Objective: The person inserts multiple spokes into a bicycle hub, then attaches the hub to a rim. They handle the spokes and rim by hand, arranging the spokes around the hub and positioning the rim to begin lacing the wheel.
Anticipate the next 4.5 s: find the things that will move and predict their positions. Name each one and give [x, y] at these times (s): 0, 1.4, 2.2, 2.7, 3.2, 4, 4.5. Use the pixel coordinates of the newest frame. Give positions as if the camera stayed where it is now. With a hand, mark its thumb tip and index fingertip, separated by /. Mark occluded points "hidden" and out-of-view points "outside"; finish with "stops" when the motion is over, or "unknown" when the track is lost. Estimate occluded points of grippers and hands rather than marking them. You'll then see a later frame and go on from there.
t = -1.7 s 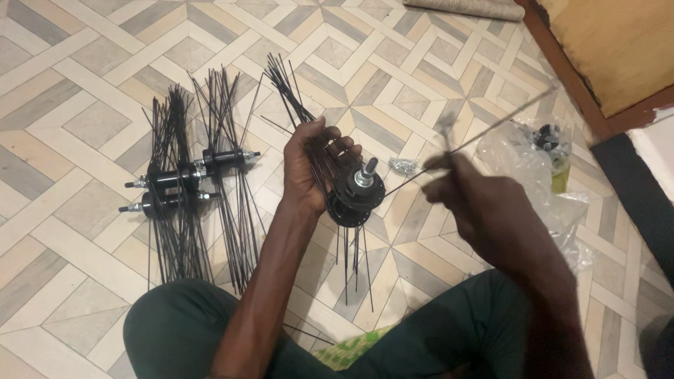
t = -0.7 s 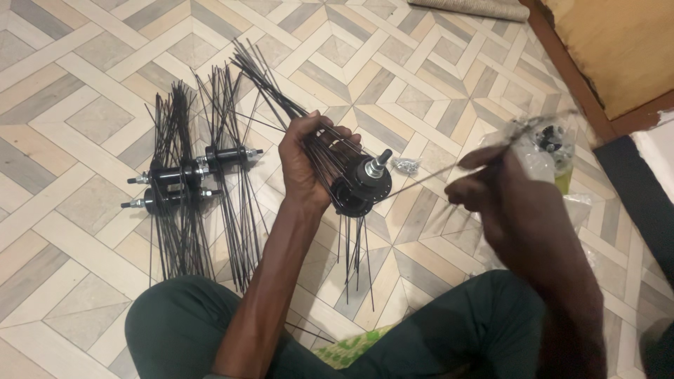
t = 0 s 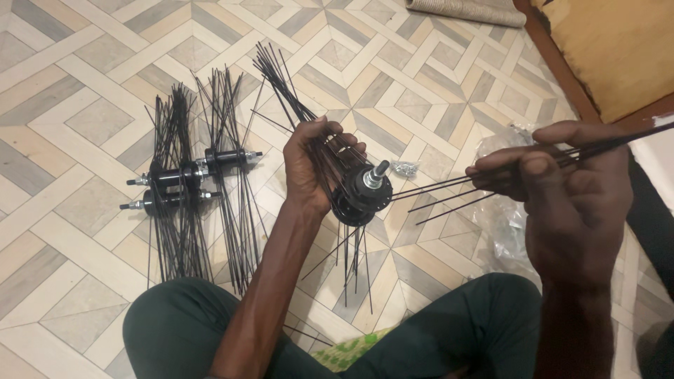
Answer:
black bicycle hub with spokes: [361, 196] [367, 201] [366, 179] [367, 180] [367, 180] [365, 177] [350, 172]
bunch of black spokes: [532, 165] [469, 152] [527, 173] [523, 178] [517, 172] hidden hidden
bunch of black spokes: [355, 260] [355, 260] [355, 260] [355, 260] [355, 260] [355, 260] [367, 227]
left hand: [318, 120]/[336, 128] [333, 127]/[344, 131] [305, 119]/[315, 120] [308, 121]/[317, 123] [308, 122]/[315, 121] [301, 119]/[313, 118] [279, 116]/[292, 110]
right hand: [541, 154]/[545, 133] [450, 188]/[439, 166] [533, 155]/[538, 137] [523, 163]/[532, 144] [515, 156]/[523, 138] [406, 217]/[417, 186] [363, 231]/[367, 221]

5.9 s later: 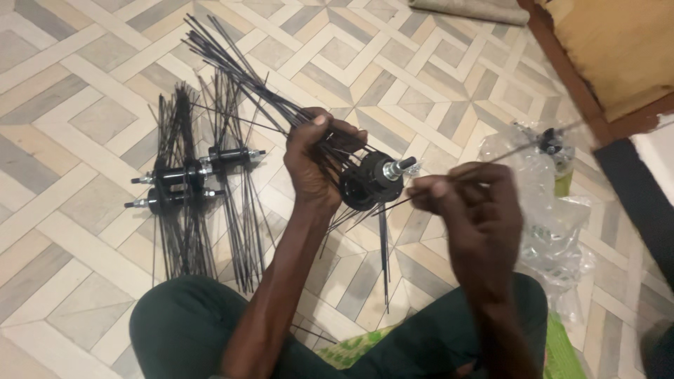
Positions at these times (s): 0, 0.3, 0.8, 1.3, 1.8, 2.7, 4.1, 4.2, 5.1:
black bicycle hub with spokes: [371, 181] [373, 182] [375, 184] [384, 184] [337, 179] [333, 158] [284, 137] [285, 137] [314, 142]
bunch of black spokes: [384, 249] [384, 249] [384, 249] [384, 249] [384, 249] [384, 249] [383, 210] [383, 210] [420, 246]
single black spoke: [474, 168] [497, 164] hidden hidden hidden hidden hidden hidden hidden
left hand: [320, 119]/[327, 114] [322, 121]/[330, 114] [325, 124]/[333, 118] [323, 114]/[334, 112] [240, 90]/[274, 91] [282, 110]/[291, 108] [220, 93]/[218, 98] [221, 93]/[219, 98] [244, 104]/[243, 106]
right hand: [447, 181]/[458, 173] [462, 174]/[479, 163] [406, 201]/[428, 168] [345, 230]/[353, 197] [412, 260]/[408, 239] [424, 226]/[429, 206] [386, 224]/[390, 213] [386, 224]/[390, 214] [399, 245]/[391, 240]

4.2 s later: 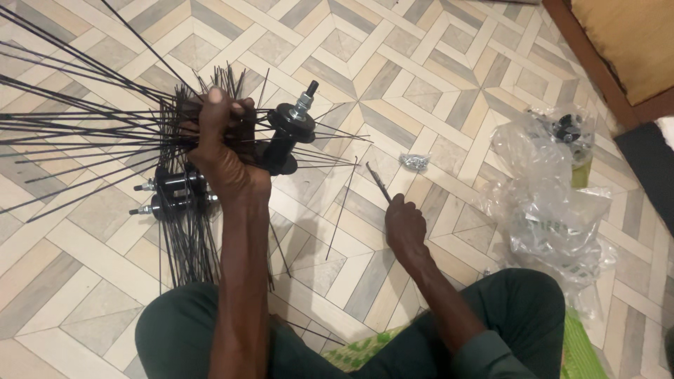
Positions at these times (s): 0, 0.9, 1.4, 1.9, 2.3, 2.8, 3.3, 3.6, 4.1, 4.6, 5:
black bicycle hub with spokes: [284, 138] [316, 142] [339, 152] [349, 159] [356, 157] [357, 159] [361, 162] [363, 161] [366, 169] [365, 171] [370, 176]
bunch of black spokes: [392, 205] [429, 244] [409, 241] [502, 158] [490, 162] [489, 163] [473, 161] [437, 168] [528, 161] [521, 163] [473, 148]
left hand: [217, 96]/[215, 101] [242, 106]/[240, 108] [265, 108]/[272, 119] [277, 110]/[284, 122] [285, 112]/[291, 123] [291, 112]/[293, 121] [297, 114]/[298, 122] [299, 115]/[300, 122] [302, 118]/[308, 124] [303, 118]/[307, 123] [315, 119]/[320, 126]
right hand: [395, 219]/[399, 209] [408, 243]/[400, 237] [394, 247]/[391, 243] [458, 166]/[475, 147] [444, 167]/[458, 155] [439, 171]/[449, 159] [422, 170]/[428, 161] [421, 187]/[426, 181] [514, 140]/[518, 126] [490, 155]/[497, 147] [453, 156]/[442, 144]

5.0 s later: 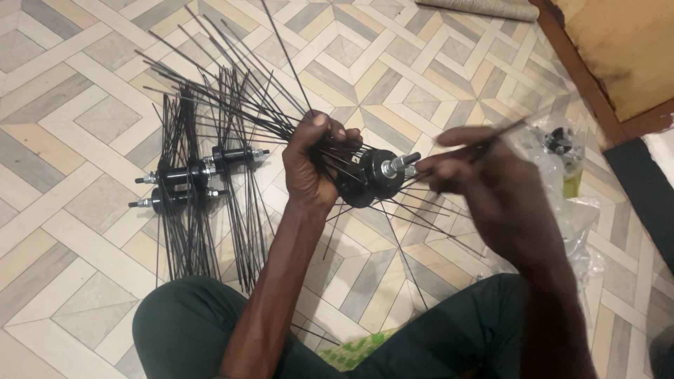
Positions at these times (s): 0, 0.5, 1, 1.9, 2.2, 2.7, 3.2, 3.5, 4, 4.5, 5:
black bicycle hub with spokes: [371, 178] [364, 186] [363, 187] [369, 193] [371, 194] [322, 158] [321, 156] [320, 155] [328, 157] [354, 180] [358, 184]
bunch of black spokes: [474, 151] [575, 136] [534, 135] [521, 119] [478, 128] hidden hidden hidden hidden hidden hidden
single black spoke: [336, 221] [336, 221] [336, 221] [336, 221] [336, 221] [336, 221] [338, 212] hidden hidden hidden [508, 101]
single black spoke: [404, 256] [404, 256] [404, 256] [404, 256] [404, 256] [404, 256] [407, 234] [407, 226] [420, 212] [441, 189] [485, 140]
left hand: [319, 120]/[323, 127] [321, 115]/[329, 116] [320, 112]/[335, 119] [334, 120]/[341, 122] [338, 121]/[347, 126] [252, 101]/[263, 95] [240, 108]/[254, 99] [238, 107]/[254, 98] [252, 104]/[267, 97] [305, 109]/[316, 104] [308, 111]/[327, 113]
right hand: [453, 160]/[443, 148] [576, 119]/[534, 124] [513, 131]/[515, 119] [481, 136]/[479, 130] [430, 158]/[427, 146] [448, 228]/[450, 216] [339, 221]/[345, 208] [395, 222]/[404, 203] [486, 240]/[487, 231] [521, 140]/[510, 107] [452, 142]/[434, 127]

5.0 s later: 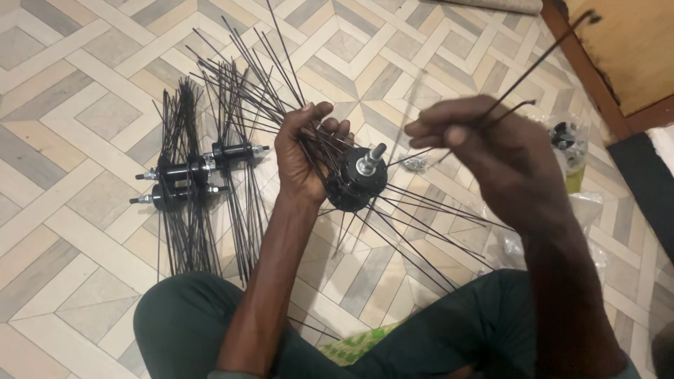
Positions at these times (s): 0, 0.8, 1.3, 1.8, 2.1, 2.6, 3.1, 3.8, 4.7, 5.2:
black bicycle hub with spokes: [357, 179] [353, 184] [357, 184] [357, 176] [357, 175] [359, 174] [358, 173] [406, 149] [228, 129] [231, 132]
single black spoke: [505, 93] [503, 86] [468, 114] hidden hidden hidden hidden hidden hidden hidden
single black spoke: [479, 132] [461, 135] [434, 159] [505, 161] [511, 149] [484, 173] hidden hidden hidden hidden
left hand: [307, 106]/[326, 108] [312, 105]/[336, 111] [317, 108]/[338, 113] [304, 104]/[323, 107] [306, 104]/[323, 109] [307, 103]/[325, 109] [304, 105]/[321, 111] [490, 60]/[476, 34] [229, 58]/[228, 62] [226, 80]/[176, 69]
right hand: [450, 136]/[432, 121] [450, 130]/[451, 120] [431, 157]/[426, 153] [579, 135]/[561, 123] [499, 136]/[508, 133] [495, 162]/[504, 156] [440, 196]/[464, 158] [467, 106]/[370, 123] [252, 229]/[252, 241] [242, 243]/[251, 244]

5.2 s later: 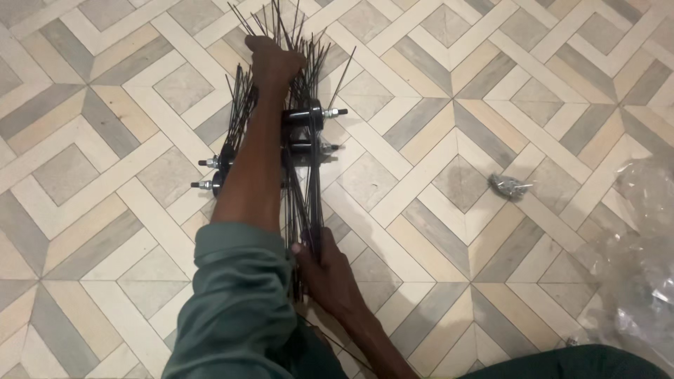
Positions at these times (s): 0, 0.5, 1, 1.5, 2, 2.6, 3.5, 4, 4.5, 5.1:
black bicycle hub with spokes: [300, 117] [299, 116] [301, 50] stops
small bag of silver spoke nipples: [510, 187] [510, 187] [510, 187] [510, 187] [488, 185] [479, 216] [485, 252] [485, 254] [474, 246] [496, 244]
left hand: [303, 55]/[255, 38] [319, 68]/[289, 59] [399, 124]/[399, 107] [461, 186]/[469, 171] [465, 179]/[460, 177] [442, 198]/[437, 192] [457, 215]/[452, 209] [461, 224]/[459, 213] [448, 210]/[447, 211] [461, 223]/[462, 211]
right hand: [295, 243]/[303, 242] [327, 292]/[334, 267] [544, 346]/[549, 329] outside/[604, 375] [599, 363]/[607, 358] [624, 378]/outside [472, 230]/[475, 228] [479, 226]/[477, 227] [478, 229]/[482, 226] [494, 225]/[498, 217]

